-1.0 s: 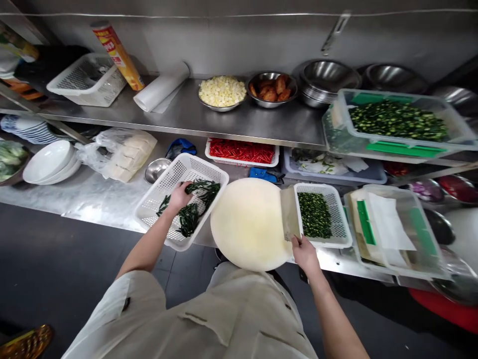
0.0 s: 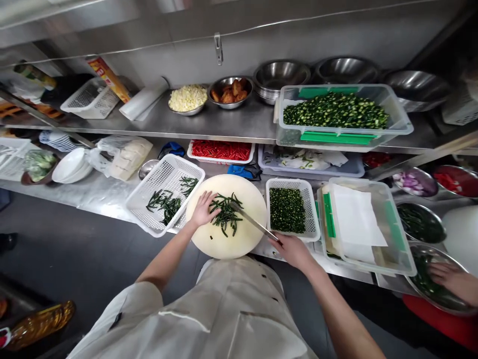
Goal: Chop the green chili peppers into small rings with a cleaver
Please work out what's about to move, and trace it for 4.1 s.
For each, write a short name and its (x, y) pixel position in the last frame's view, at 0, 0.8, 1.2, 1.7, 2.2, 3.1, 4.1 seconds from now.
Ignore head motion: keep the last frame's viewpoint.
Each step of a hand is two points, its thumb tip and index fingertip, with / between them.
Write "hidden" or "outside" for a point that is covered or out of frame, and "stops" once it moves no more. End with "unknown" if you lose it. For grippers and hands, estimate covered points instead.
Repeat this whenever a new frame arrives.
steel cleaver: (252, 221) (250, 219) (248, 217) (261, 213) (259, 210) (251, 199) (238, 190)
left hand: (221, 210)/(217, 195) (227, 209)/(232, 198) (224, 199)/(228, 194) (243, 209)/(248, 200) (241, 221)/(240, 201) (241, 217)/(245, 209) (239, 215)/(241, 210)
right hand: (270, 239)/(266, 237) (240, 222)/(240, 225) (268, 231)/(268, 233) (269, 232)/(268, 233) (266, 230)/(266, 228) (258, 215)/(259, 217) (245, 206)/(248, 208)

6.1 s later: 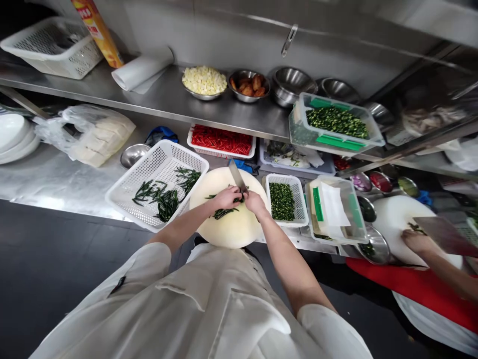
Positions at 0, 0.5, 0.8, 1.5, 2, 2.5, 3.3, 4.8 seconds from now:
steel cleaver: (238, 177) (236, 179) (240, 181) (247, 185) (244, 181) (239, 179) (234, 184) (245, 188)
left hand: (240, 203)/(241, 200) (238, 203)/(239, 200) (235, 191)/(235, 183) (242, 207)/(242, 192) (242, 203)/(245, 201) (242, 203)/(244, 201) (237, 207)/(239, 203) (243, 205)/(242, 191)
right hand: (245, 194)/(246, 197) (242, 195)/(242, 198) (246, 195)/(244, 199) (257, 201)/(255, 202) (253, 197)/(252, 199) (248, 196)/(247, 198) (241, 198)/(242, 201) (255, 204)/(254, 205)

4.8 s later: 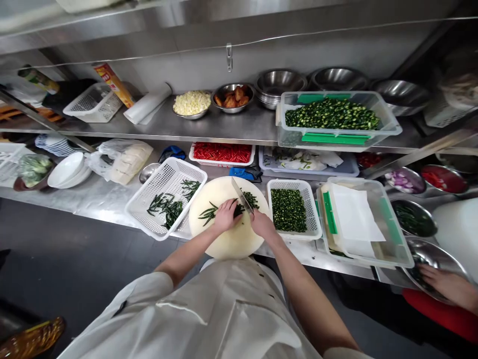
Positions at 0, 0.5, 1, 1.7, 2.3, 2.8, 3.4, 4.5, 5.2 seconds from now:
steel cleaver: (241, 196) (238, 193) (231, 192) (231, 194) (228, 196) (224, 195) (236, 199) (228, 194) (226, 196)
handful of green chili peppers: (229, 209) (230, 207) (223, 210) (225, 212) stops
left hand: (241, 214)/(239, 200) (239, 215)/(241, 211) (237, 217)/(238, 214) (234, 218)/(236, 217) (231, 222)/(233, 220) (228, 224)/(230, 222) (229, 220)/(225, 202) (236, 221)/(238, 217) (230, 222)/(233, 220)
right hand: (251, 213)/(252, 214) (248, 208)/(248, 210) (242, 209)/(244, 211) (238, 211)/(242, 213) (234, 211)/(237, 215) (233, 215)/(235, 218) (243, 212)/(244, 216) (240, 209)/(241, 212) (236, 214)/(238, 217)

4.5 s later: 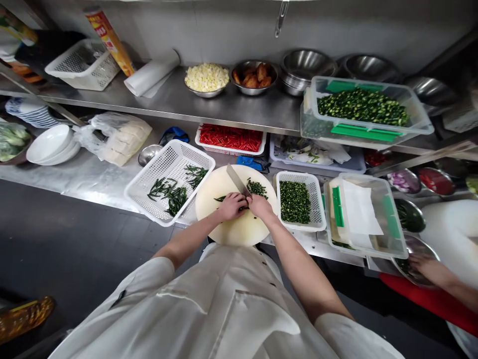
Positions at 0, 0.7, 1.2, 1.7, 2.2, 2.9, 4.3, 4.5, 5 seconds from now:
steel cleaver: (238, 182) (235, 184) (232, 183) (229, 186) (244, 190) (238, 186) (230, 182) (229, 186) (224, 185)
handful of green chili peppers: (235, 203) (232, 203) (231, 202) (226, 206) (225, 204) (234, 202) (231, 202) stops
left hand: (245, 210)/(247, 206) (239, 211)/(242, 208) (234, 211)/(238, 208) (230, 213)/(234, 210) (230, 216)/(229, 195) (240, 210)/(241, 202) (233, 210)/(233, 208) (232, 207)/(232, 207) (229, 209)/(231, 208)
right hand: (250, 198)/(250, 200) (246, 203)/(247, 205) (242, 203)/(243, 206) (236, 204)/(238, 207) (254, 206)/(254, 209) (250, 203)/(249, 206) (239, 201)/(241, 204) (237, 202)/(239, 205) (236, 203)/(237, 206)

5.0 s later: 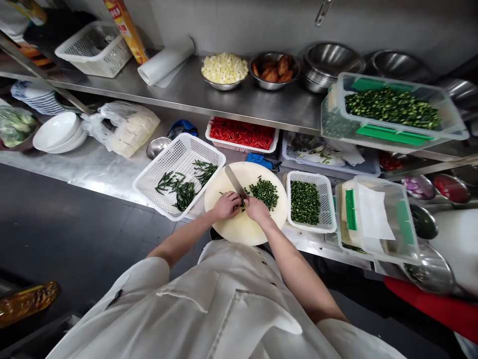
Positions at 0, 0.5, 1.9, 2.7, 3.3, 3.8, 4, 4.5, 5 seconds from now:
steel cleaver: (235, 182) (235, 185) (241, 182) (236, 185) (233, 184) (230, 193) (227, 195) (224, 199) (287, 189)
handful of green chili peppers: (240, 201) (261, 193) stops
left hand: (239, 207)/(241, 205) (236, 208)/(238, 208) (243, 205)/(244, 205) (238, 208)/(240, 207) (235, 210)/(236, 209) (231, 212)/(232, 211) (230, 213)/(231, 213) (226, 214)/(227, 215) (260, 183)/(261, 178)
right hand: (247, 201)/(247, 204) (245, 204)/(246, 207) (252, 201)/(253, 204) (245, 202)/(246, 205) (241, 203)/(242, 206) (240, 211)/(241, 215) (240, 214)/(241, 217) (238, 218)/(239, 222) (291, 210)/(289, 214)

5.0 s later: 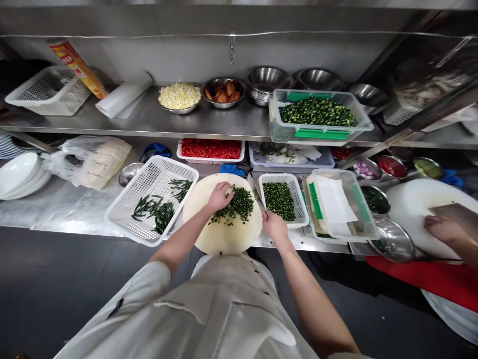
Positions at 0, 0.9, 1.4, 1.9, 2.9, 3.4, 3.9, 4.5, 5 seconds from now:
steel cleaver: (257, 194) (248, 224) (298, 205) (267, 206) (250, 215) (262, 210) (272, 205) (240, 225) (240, 215)
handful of green chili peppers: (236, 204) (234, 205) (291, 188) hidden hidden hidden hidden hidden hidden
left hand: (232, 193)/(233, 189) (245, 201)/(242, 194) (296, 184)/(295, 181) (237, 240)/(227, 220) (241, 215)/(231, 201) (281, 195)/(280, 192) (219, 203)/(219, 200) (159, 219)/(155, 214) (154, 217)/(157, 210)
right hand: (263, 214)/(264, 217) (251, 231)/(254, 236) (301, 219)/(300, 225) (276, 225)/(277, 232) (254, 233)/(258, 240) unknown

